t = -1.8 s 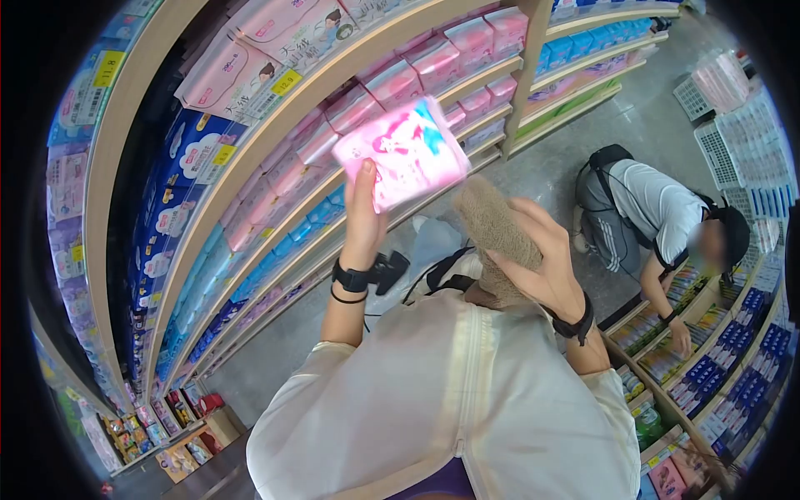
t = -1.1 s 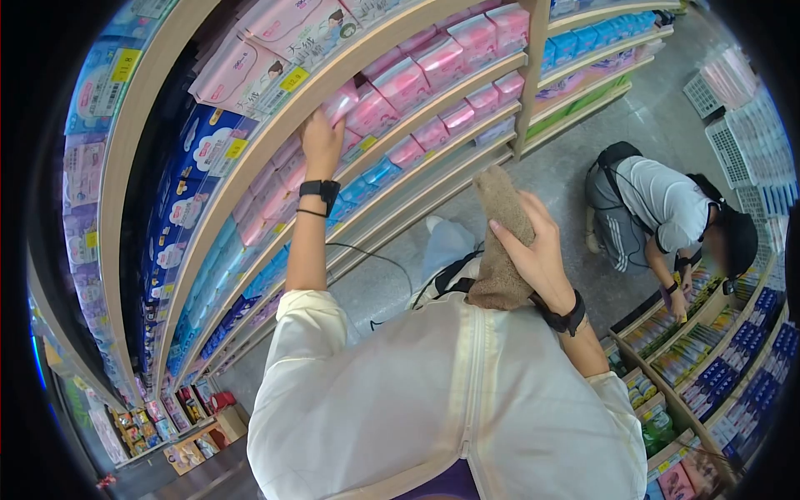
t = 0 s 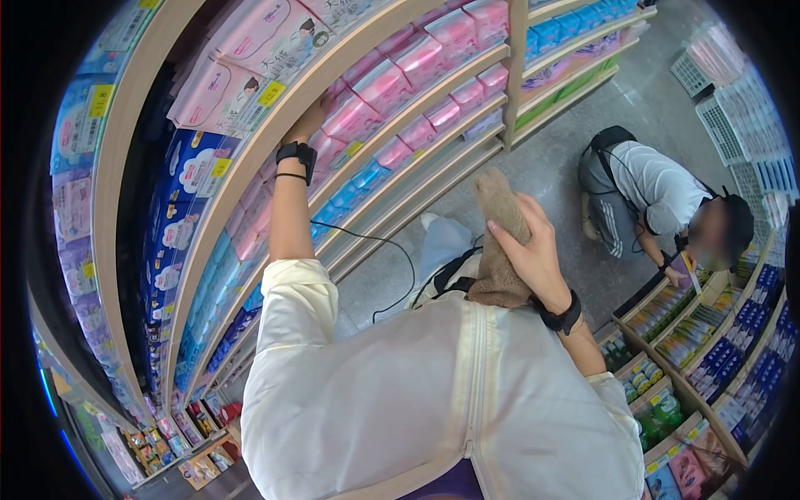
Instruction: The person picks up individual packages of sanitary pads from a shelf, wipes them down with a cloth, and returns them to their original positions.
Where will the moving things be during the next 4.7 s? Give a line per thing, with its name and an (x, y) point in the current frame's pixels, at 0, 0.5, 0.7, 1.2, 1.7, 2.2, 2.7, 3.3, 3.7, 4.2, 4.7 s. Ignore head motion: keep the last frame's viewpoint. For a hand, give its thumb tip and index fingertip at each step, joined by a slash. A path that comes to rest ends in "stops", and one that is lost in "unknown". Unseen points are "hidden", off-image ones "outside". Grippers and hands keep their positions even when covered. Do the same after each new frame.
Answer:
brown cloth: (501, 237) (503, 233) (506, 229) (532, 208) (546, 190) (567, 183) (498, 230) (499, 222) (576, 190) (577, 179) (503, 237)
pink sanitary pad pack: (384, 86) (386, 85) (384, 84) (483, 183) (508, 186) (485, 167) (492, 181) (461, 185) (486, 202) (489, 206) (465, 151)
left hand: (332, 97)/(321, 80) (384, 101)/(359, 74) (386, 111)/(363, 78) (470, 219)/(451, 162) (478, 213)/(486, 166) (416, 219)/(419, 164) (447, 185)/(487, 193) (400, 189)/(440, 172) (416, 204)/(446, 185) (435, 173)/(475, 168) (432, 164)/(439, 112)
right hand: (496, 226)/(503, 197) (497, 220)/(506, 193) (503, 214)/(511, 189) (524, 227)/(536, 185) (544, 226)/(551, 179) (548, 213)/(579, 182) (514, 250)/(498, 235) (506, 257)/(502, 226) (557, 193)/(584, 150) (557, 175)/(576, 140) (491, 178)/(491, 149)

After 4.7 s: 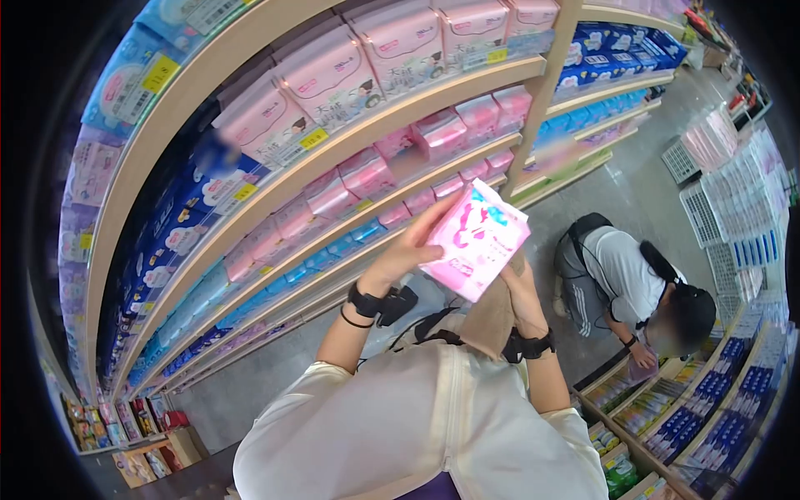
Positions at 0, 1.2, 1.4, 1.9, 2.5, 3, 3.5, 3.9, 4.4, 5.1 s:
brown cloth: (491, 315) (481, 313) (475, 313) (470, 273) (465, 276) (466, 276) (469, 275) (473, 273) (476, 261) (493, 285)
pink sanitary pad pack: (475, 239) (468, 262) (464, 250) (419, 152) (411, 148) (407, 153) stops
pink sanitary pad pack: (395, 141) (395, 141) (395, 141) hidden hidden hidden hidden (391, 135) (403, 173) (488, 243)
left hand: (452, 250)/(462, 202) (433, 234)/(459, 235) (444, 233)/(445, 220) (430, 170)/(409, 132) (423, 151)/(406, 113) (406, 132)/(398, 118) (393, 125)/(378, 113) (395, 145)/(378, 127) (402, 209)/(388, 177) (465, 285)/(466, 248)
right hand: (491, 265)/(494, 237) (485, 279)/(489, 250) (473, 289)/(470, 270) (480, 295)/(477, 268) (474, 299)/(471, 270) (475, 297)/(470, 271) (475, 297)/(474, 269) (478, 296)/(477, 268) (474, 285)/(477, 257) (500, 319)/(495, 284)

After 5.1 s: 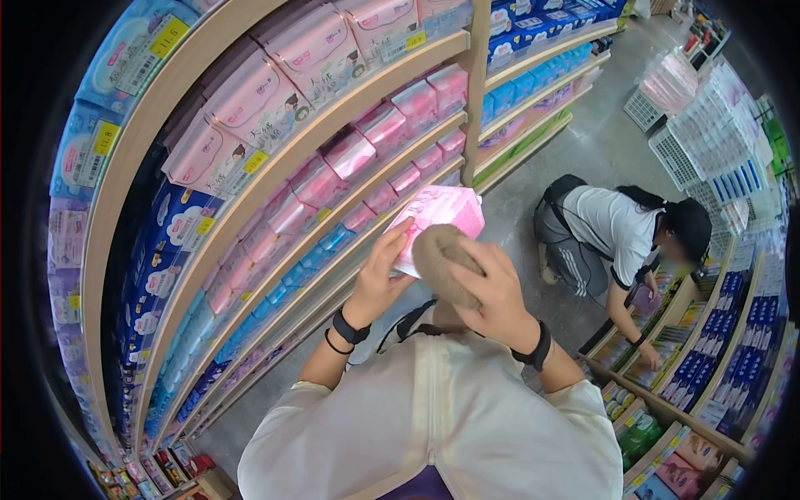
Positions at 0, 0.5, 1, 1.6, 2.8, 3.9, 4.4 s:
brown cloth: (445, 265) (499, 248) (453, 251) (420, 266) (498, 234) (481, 272) (474, 275)
pink sanitary pad pack: (436, 225) (432, 235) (402, 242) (411, 221) (412, 242) (328, 171) (327, 149)
left hand: (424, 272)/(411, 234) (424, 278)/(395, 242) (408, 264)/(389, 229) (386, 239)/(410, 230) (372, 237)/(406, 227) (328, 193)/(313, 174) (329, 160)/(312, 138)
right hand: (462, 299)/(445, 263) (500, 249)/(515, 214) (448, 285)/(446, 249) (428, 299)/(407, 278) (496, 261)/(505, 211) (491, 253)/(491, 237) (479, 260)/(480, 243)

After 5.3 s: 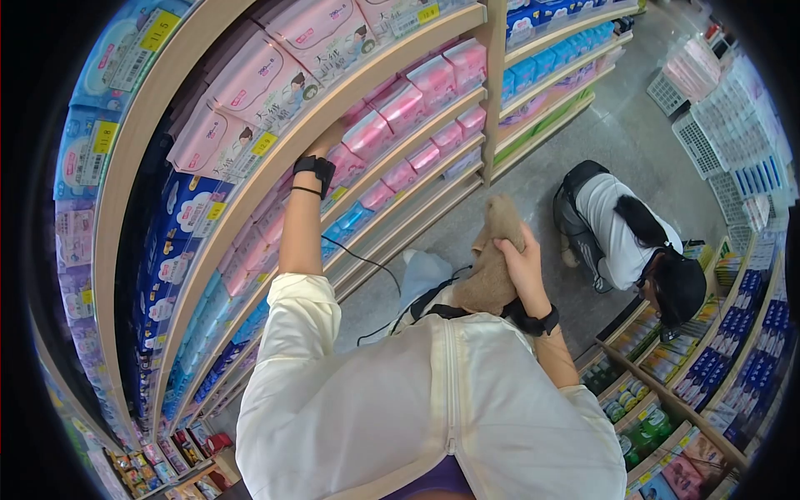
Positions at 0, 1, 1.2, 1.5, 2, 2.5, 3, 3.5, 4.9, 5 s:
brown cloth: (494, 256) (500, 252) (508, 234) (526, 190) (469, 267) (527, 246) (477, 220) (508, 166) (506, 259) (527, 246)
pink sanitary pad pack: (400, 106) (404, 101) (434, 134) (461, 199) (468, 177) (468, 211) (477, 177) (464, 168) (428, 124) (427, 122)
left hand: (355, 116)/(339, 95) (407, 119)/(390, 91) (429, 161)/(411, 119) (458, 224)/(431, 191) (473, 221)/(432, 182) (400, 216)/(442, 182) (448, 194)/(473, 192) (433, 166)/(466, 174) (399, 118)/(425, 112) (397, 115)/(423, 111)
right hand: (499, 243)/(502, 223) (505, 241)/(509, 220) (513, 229)/(518, 202) (527, 218)/(531, 179) (486, 299)/(468, 272) (519, 284)/(521, 254) (479, 259)/(466, 226) (486, 199)/(500, 157) (442, 276)/(446, 263) (465, 254)/(470, 243)

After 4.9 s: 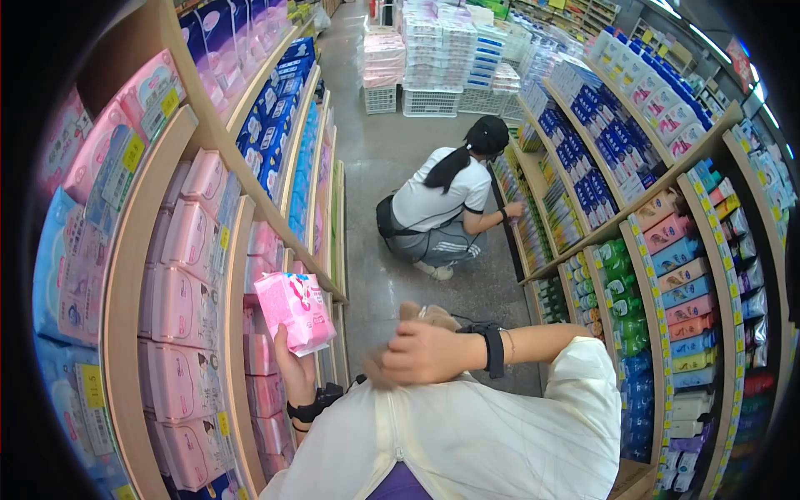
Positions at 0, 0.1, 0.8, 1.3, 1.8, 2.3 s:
brown cloth: (419, 327) (419, 310) (395, 293) (377, 321) (405, 338) (428, 327)
pink sanitary pad pack: (296, 312) (294, 312) (328, 300) (341, 324) (348, 311) (376, 300)
left hand: (279, 326)/(285, 307) (276, 326)/(283, 307) (308, 315)/(321, 299) (318, 332)/(336, 313) (318, 330)/(331, 303) (370, 308)/(358, 301)
right hand: (405, 373)/(398, 366) (399, 351)/(395, 344) (386, 301)/(389, 277) (377, 325)/(365, 298) (388, 305)/(380, 290) (394, 291)/(386, 291)

